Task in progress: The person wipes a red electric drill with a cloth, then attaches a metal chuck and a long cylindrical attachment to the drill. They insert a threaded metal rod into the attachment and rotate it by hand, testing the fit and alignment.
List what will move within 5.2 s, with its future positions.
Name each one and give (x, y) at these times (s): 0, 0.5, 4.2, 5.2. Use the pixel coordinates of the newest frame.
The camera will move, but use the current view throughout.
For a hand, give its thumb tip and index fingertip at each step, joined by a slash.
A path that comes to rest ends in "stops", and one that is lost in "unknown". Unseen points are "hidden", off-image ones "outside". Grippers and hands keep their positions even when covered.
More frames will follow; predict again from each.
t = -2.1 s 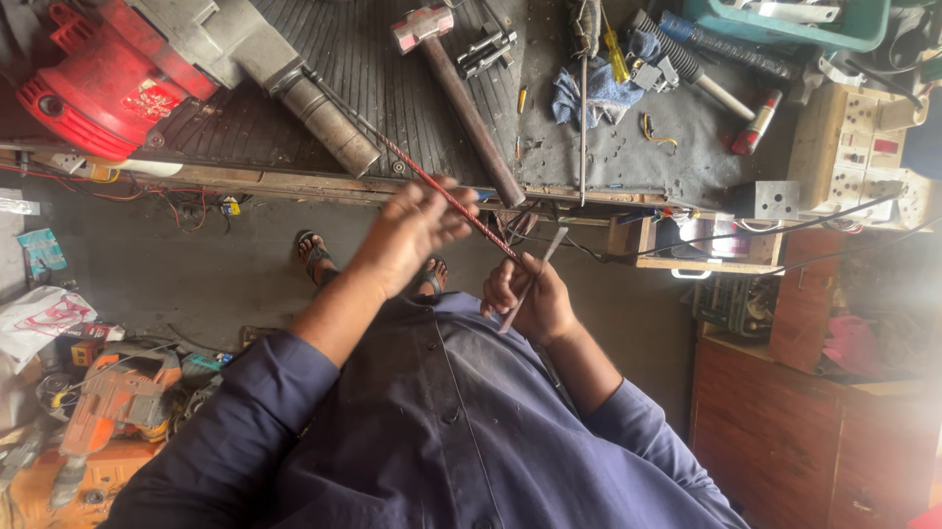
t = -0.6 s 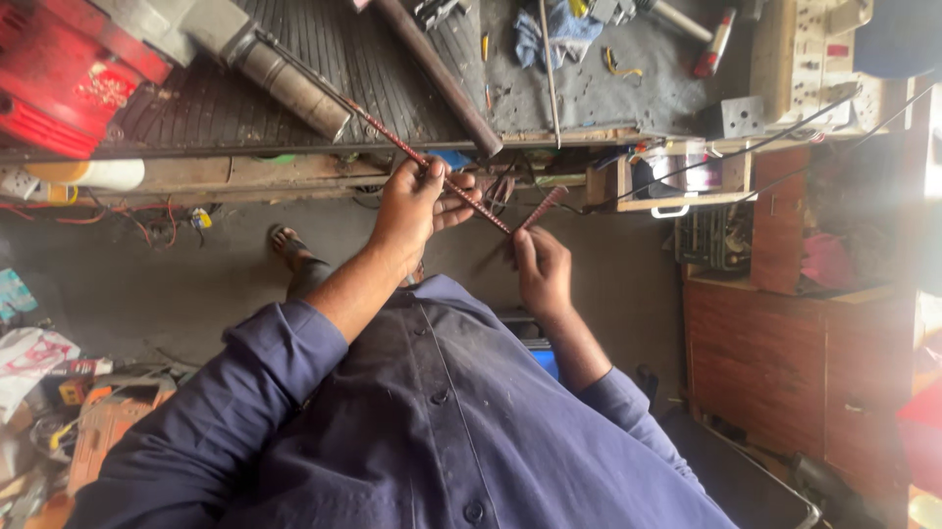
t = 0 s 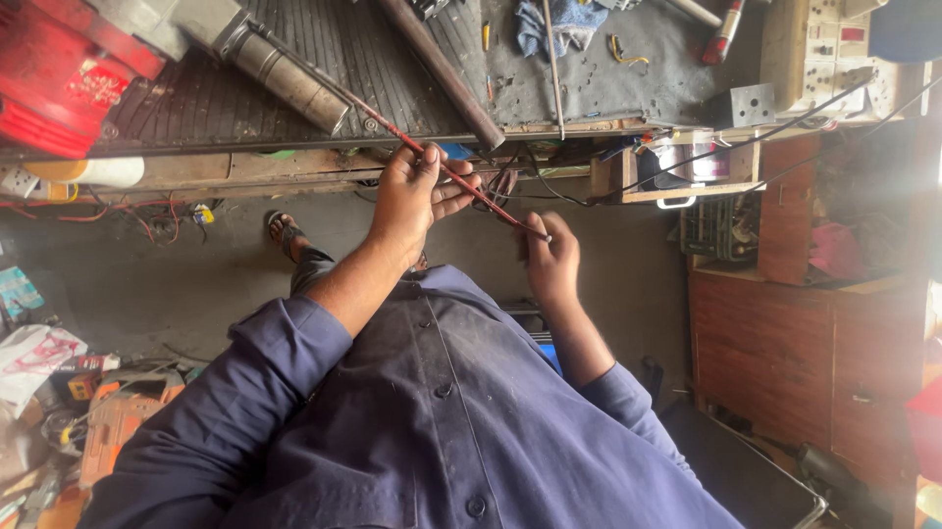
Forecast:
left hand: (433, 149)/(442, 159) (429, 141)/(440, 151) (249, 94)/(230, 41) (414, 138)/(400, 133)
right hand: (530, 216)/(522, 227) (528, 223)/(530, 224) (516, 208)/(508, 246) (520, 201)/(503, 225)

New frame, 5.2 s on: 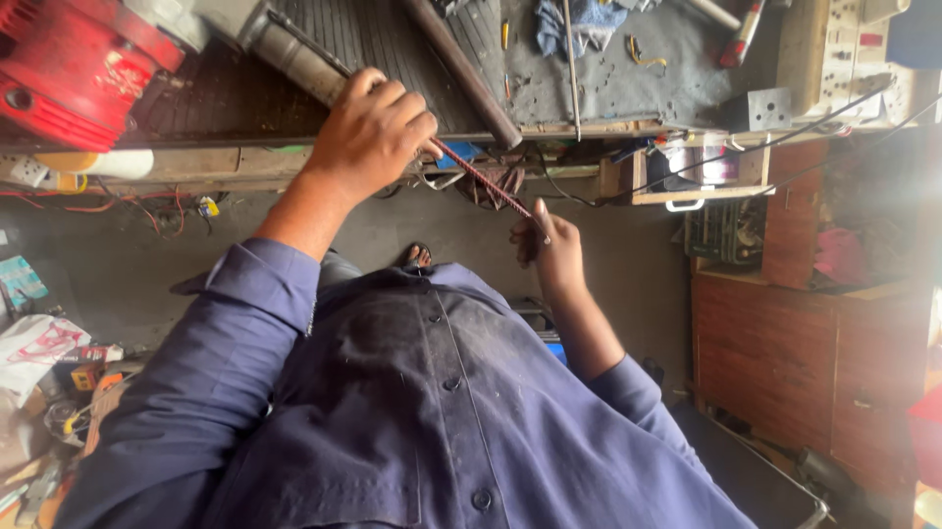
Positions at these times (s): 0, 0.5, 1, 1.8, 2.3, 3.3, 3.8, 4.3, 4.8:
left hand: (437, 139)/(423, 134) (441, 141)/(435, 144) (443, 141)/(432, 139) (468, 168)/(469, 170) (467, 168)/(470, 172) (470, 171)/(477, 169) (467, 163)/(465, 160) (459, 158)/(463, 158) (449, 149)/(449, 156)
right hand: (538, 203)/(520, 227) (535, 205)/(516, 231) (539, 209)/(529, 224) (528, 229)/(533, 223) (529, 233)/(558, 209) (522, 225)/(530, 210) (544, 224)/(557, 221) (529, 222)/(547, 210) (565, 212)/(543, 243)

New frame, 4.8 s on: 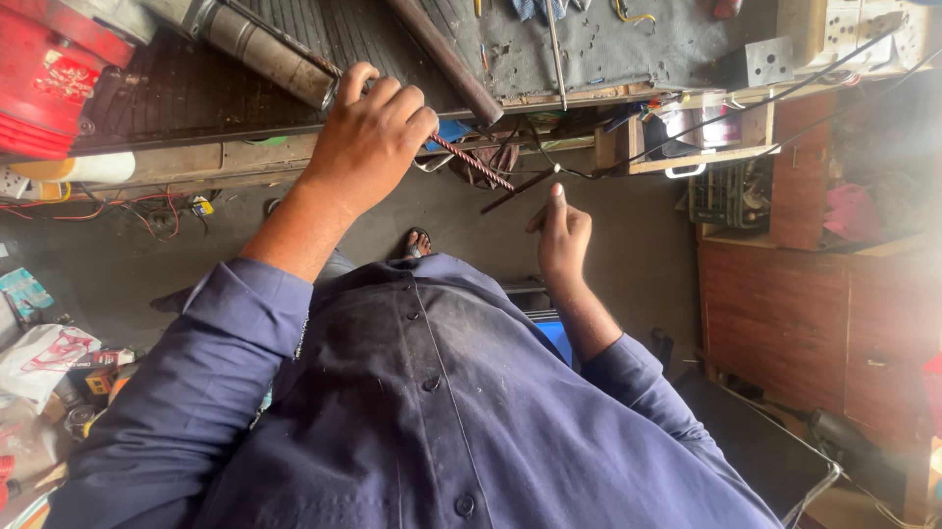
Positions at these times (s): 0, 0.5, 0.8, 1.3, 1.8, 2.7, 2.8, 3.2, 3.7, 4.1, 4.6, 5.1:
red T-handle rod wrench: (397, 115) (392, 115) (389, 112) (390, 113) (390, 109) (390, 108) (388, 108) (395, 104) (386, 115) (371, 115) (385, 104) (386, 110)
left hand: (422, 125)/(423, 132) (421, 126)/(425, 125) (434, 143)/(436, 142) (437, 146)/(432, 140) (432, 140)/(436, 139) (432, 142)/(440, 140) (433, 144)/(439, 142) (438, 147)/(441, 145) (405, 140)/(422, 140) (397, 145)/(405, 138) (402, 112)/(411, 112) (365, 94)/(356, 93)
right hand: (554, 185)/(533, 220) (526, 191)/(507, 211) (526, 192)/(535, 184) (527, 199)/(525, 202) (518, 205)/(528, 189) (520, 204)/(521, 188) (524, 177)/(509, 197) (527, 193)/(518, 205) (492, 203)/(498, 187) (491, 206)/(495, 196) (499, 200)/(526, 164) (520, 178)/(495, 202)

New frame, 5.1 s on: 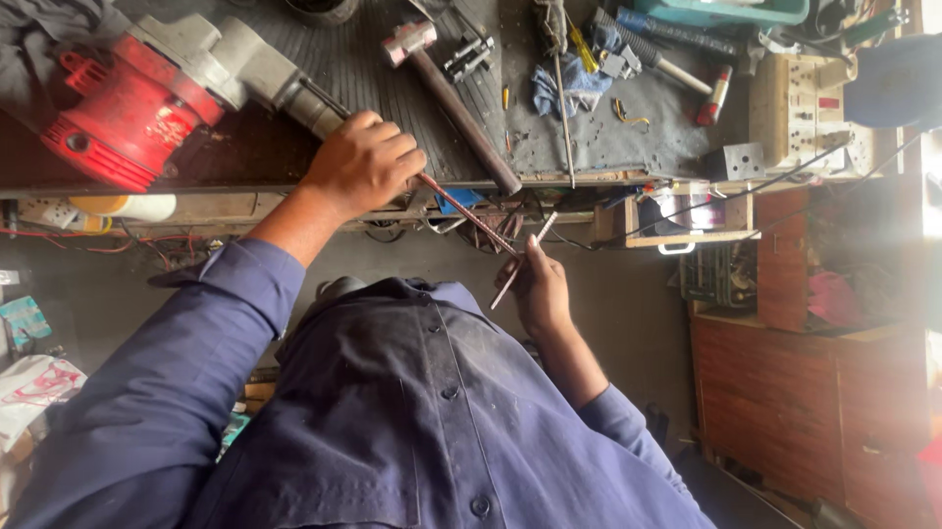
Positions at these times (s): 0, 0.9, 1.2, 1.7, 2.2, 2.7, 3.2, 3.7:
red T-handle rod wrench: (427, 179) (418, 168) (412, 165) (413, 173) (420, 181) stops
left hand: (415, 166)/(408, 164) (145, 93)/(109, 46) (152, 83)/(106, 36) (150, 78)/(105, 34) (150, 86)/(109, 43) (149, 86)/(110, 46) (150, 84)/(108, 37) (150, 86)/(102, 27)
right hand: (535, 244)/(511, 264) (490, 234)/(501, 231) (503, 223)/(500, 249) (501, 224)/(496, 222) (469, 305)/(561, 218) (471, 262)/(495, 217) (466, 281)/(492, 237) (524, 219)/(464, 257)

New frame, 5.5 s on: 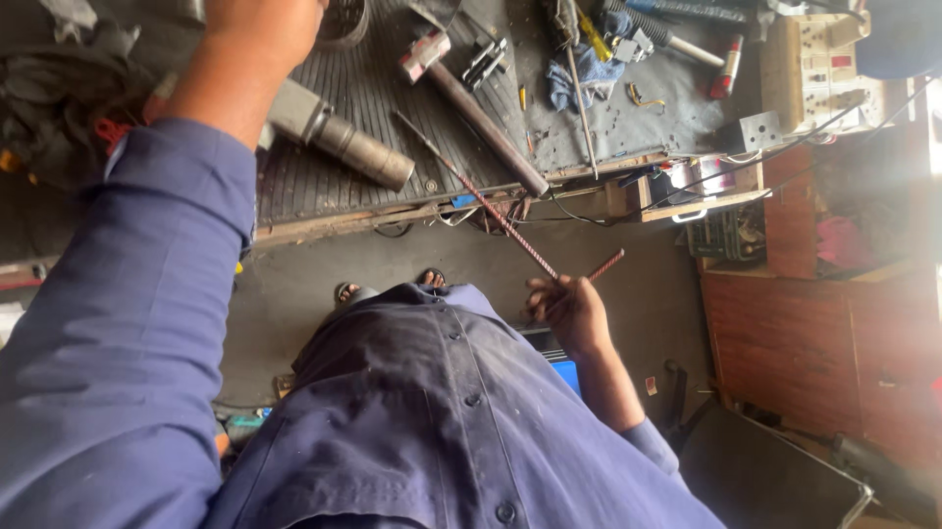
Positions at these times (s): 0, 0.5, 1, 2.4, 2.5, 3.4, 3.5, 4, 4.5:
red T-handle rod wrench: (489, 207) (473, 218) (486, 196) (461, 235) (457, 231) (448, 214) (447, 214) (445, 217) (438, 216)
right hand: (567, 278)/(535, 285) (539, 292)/(519, 292) (554, 291)/(534, 287) (550, 283)/(541, 272) (547, 278)/(539, 269) (540, 273)/(540, 260) (539, 274)/(539, 261) (533, 276)/(523, 269) (528, 274)/(514, 275)

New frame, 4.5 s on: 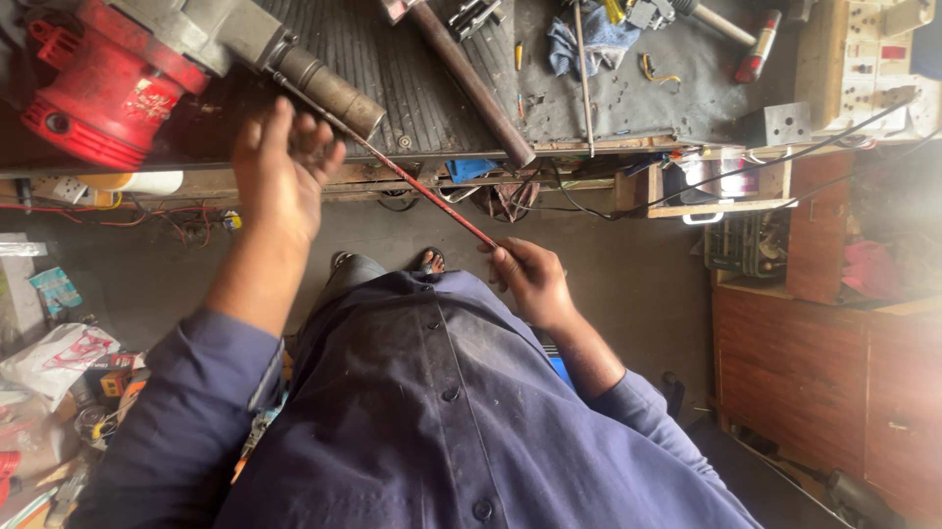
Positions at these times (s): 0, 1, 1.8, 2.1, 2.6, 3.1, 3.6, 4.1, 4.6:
left hand: (283, 104)/(286, 114) (444, 186)/(454, 189) (437, 180)/(450, 184) (439, 177)/(452, 181) (427, 172)/(440, 178) (424, 168)/(434, 178) (420, 168)/(433, 175) (412, 164)/(423, 171) (409, 163)/(420, 173)
right hand: (498, 251)/(485, 251) (538, 240)/(529, 260) (538, 250)/(531, 263) (535, 263)/(564, 242) (545, 262)/(562, 256) (560, 239)/(554, 264) (537, 255)/(531, 261) (555, 259)/(539, 282) (519, 262)/(543, 246)

